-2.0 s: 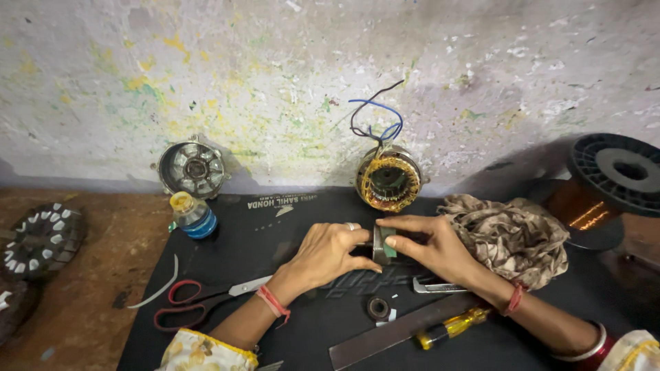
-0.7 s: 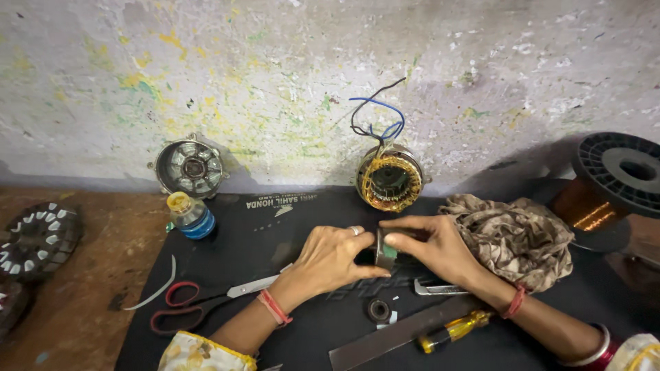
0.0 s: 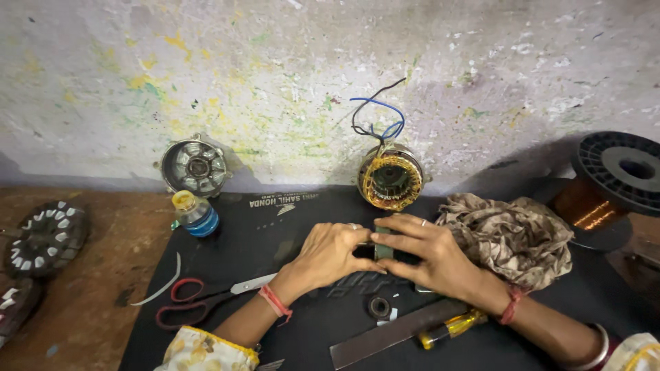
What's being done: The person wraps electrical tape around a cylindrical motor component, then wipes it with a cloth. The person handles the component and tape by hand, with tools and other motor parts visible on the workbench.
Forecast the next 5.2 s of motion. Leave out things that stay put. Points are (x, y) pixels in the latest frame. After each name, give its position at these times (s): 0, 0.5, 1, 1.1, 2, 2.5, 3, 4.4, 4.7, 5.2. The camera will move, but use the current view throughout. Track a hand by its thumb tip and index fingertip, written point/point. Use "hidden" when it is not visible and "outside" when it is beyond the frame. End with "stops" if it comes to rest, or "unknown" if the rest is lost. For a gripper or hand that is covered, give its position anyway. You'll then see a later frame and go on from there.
small green strip of tape or sandpaper: (384, 248) (383, 251) (386, 248) (387, 240) (384, 249) (391, 245) (385, 250) (392, 233) (385, 248) (383, 251)
right hand: (385, 265)/(377, 234) (385, 266)/(377, 234) (388, 265)/(383, 233) (388, 255)/(385, 222) (386, 273)/(376, 246) (387, 261)/(381, 228) (386, 268)/(377, 231) (392, 241)/(388, 220) (387, 262)/(382, 231) (386, 265)/(379, 234)

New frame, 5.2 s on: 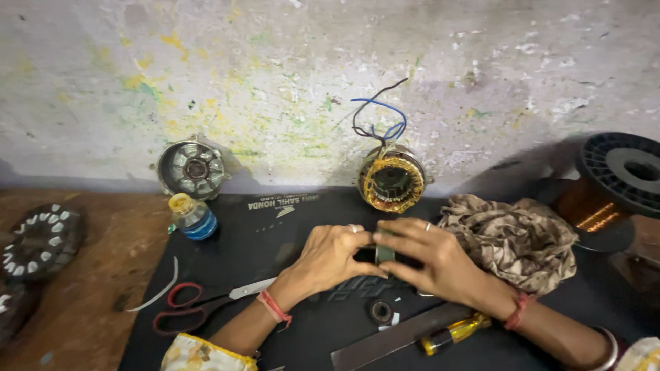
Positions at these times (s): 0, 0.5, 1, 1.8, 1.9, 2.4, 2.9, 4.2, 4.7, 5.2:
small green strip of tape or sandpaper: (385, 254) (382, 255) (384, 257) (392, 245) (380, 251) (397, 251) (378, 247) (379, 246) (386, 247) (391, 242)
left hand: (385, 276)/(370, 246) (384, 270)/(365, 248) (385, 277)/(368, 246) (381, 278)/(359, 250) (383, 268)/(368, 244) (386, 273)/(365, 247) (383, 274)/(365, 247) (379, 263)/(369, 241) (383, 273)/(369, 246) (390, 269)/(372, 245)
right hand: (388, 268)/(381, 237) (387, 277)/(379, 248) (385, 268)/(379, 236) (389, 260)/(387, 227) (384, 287)/(377, 260) (396, 235)/(392, 219) (388, 257)/(386, 222) (386, 279)/(378, 260) (389, 277)/(381, 248) (396, 269)/(386, 240)

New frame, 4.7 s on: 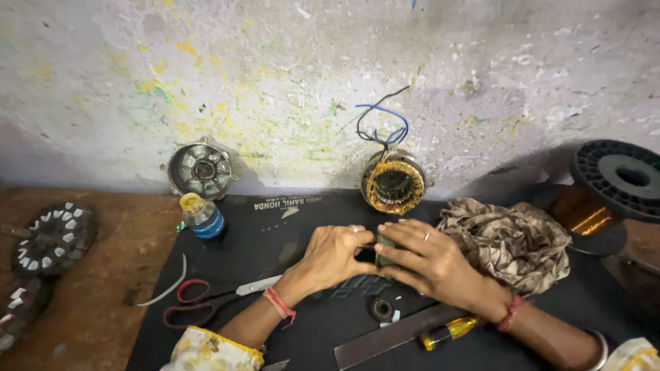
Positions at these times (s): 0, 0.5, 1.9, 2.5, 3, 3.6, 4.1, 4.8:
right hand: (388, 275)/(381, 247) (395, 268)/(386, 240) (390, 266)/(385, 233) (387, 271)/(380, 243) (387, 271)/(380, 246) (386, 271)/(378, 246) (387, 273)/(379, 245) (391, 255)/(389, 226)

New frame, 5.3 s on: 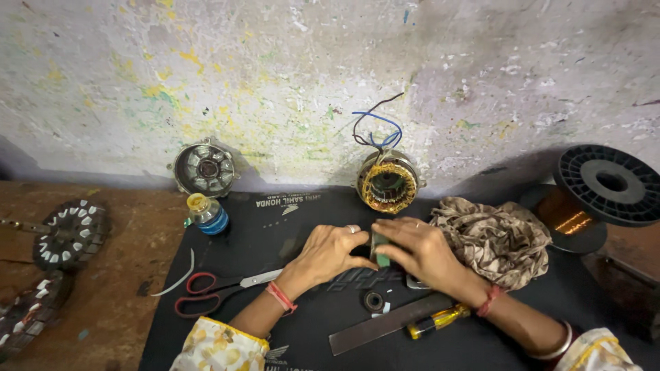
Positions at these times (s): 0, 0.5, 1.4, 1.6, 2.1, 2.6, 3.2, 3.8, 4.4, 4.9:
small green strip of tape or sandpaper: (383, 255) (382, 256) (396, 239) (398, 234) hidden hidden (365, 230) (378, 268) (381, 243) (380, 247)
right hand: (379, 252)/(376, 224) (379, 254)/(376, 227) (395, 227)/(390, 216) (401, 222)/(395, 208) (378, 267)/(372, 244) (379, 267)/(372, 243) (374, 270)/(367, 251) (377, 260)/(377, 238) (376, 260)/(380, 225) (377, 261)/(377, 229)

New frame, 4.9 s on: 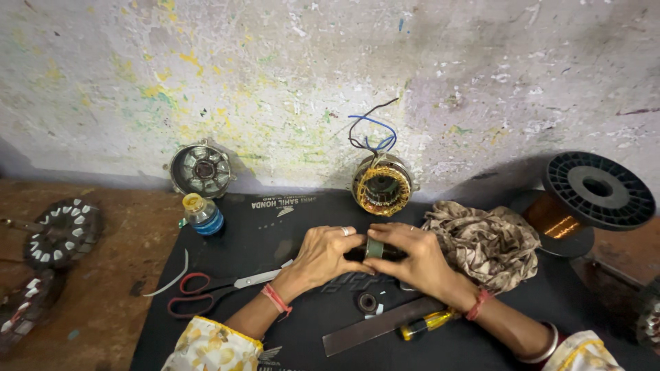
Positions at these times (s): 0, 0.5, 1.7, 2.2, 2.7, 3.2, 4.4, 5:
small green strip of tape or sandpaper: (375, 248) (376, 246) (379, 233) (383, 224) (376, 237) (372, 250) (375, 242) (378, 243)
right hand: (372, 262)/(373, 231) (375, 263)/(375, 228) (372, 243)/(375, 224) (379, 233)/(383, 229) (373, 253)/(374, 224) (370, 267)/(368, 231) (374, 258)/(378, 230) (375, 262)/(380, 233)

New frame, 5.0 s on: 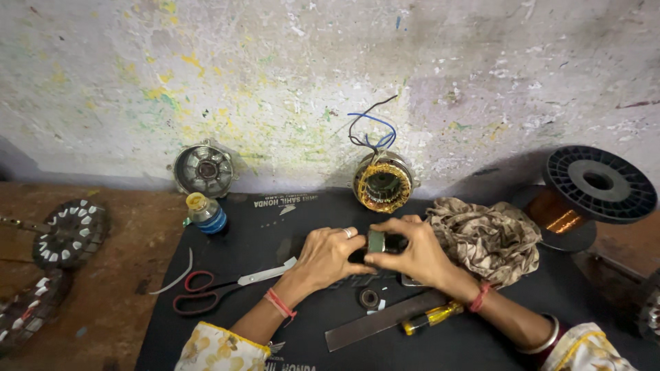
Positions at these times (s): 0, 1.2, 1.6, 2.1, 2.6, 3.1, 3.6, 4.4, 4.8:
small green strip of tape or sandpaper: (377, 241) (382, 223) (377, 232) (375, 231) (375, 231) (377, 234) (376, 234) (371, 245) (369, 252)
left hand: (372, 272)/(357, 248) (373, 268)/(359, 234) (375, 268)/(353, 246) (374, 269)/(353, 246) (372, 268)/(353, 243) (372, 268)/(355, 244) (372, 270)/(352, 246) (371, 273)/(351, 248) (371, 272)/(357, 245)
right hand: (374, 259)/(379, 231) (379, 230)/(375, 215) (374, 242)/(372, 224) (373, 238)/(369, 223) (372, 240)/(369, 222) (374, 243)/(370, 224) (372, 243)/(370, 223) (369, 255)/(366, 229) (369, 267)/(363, 240)

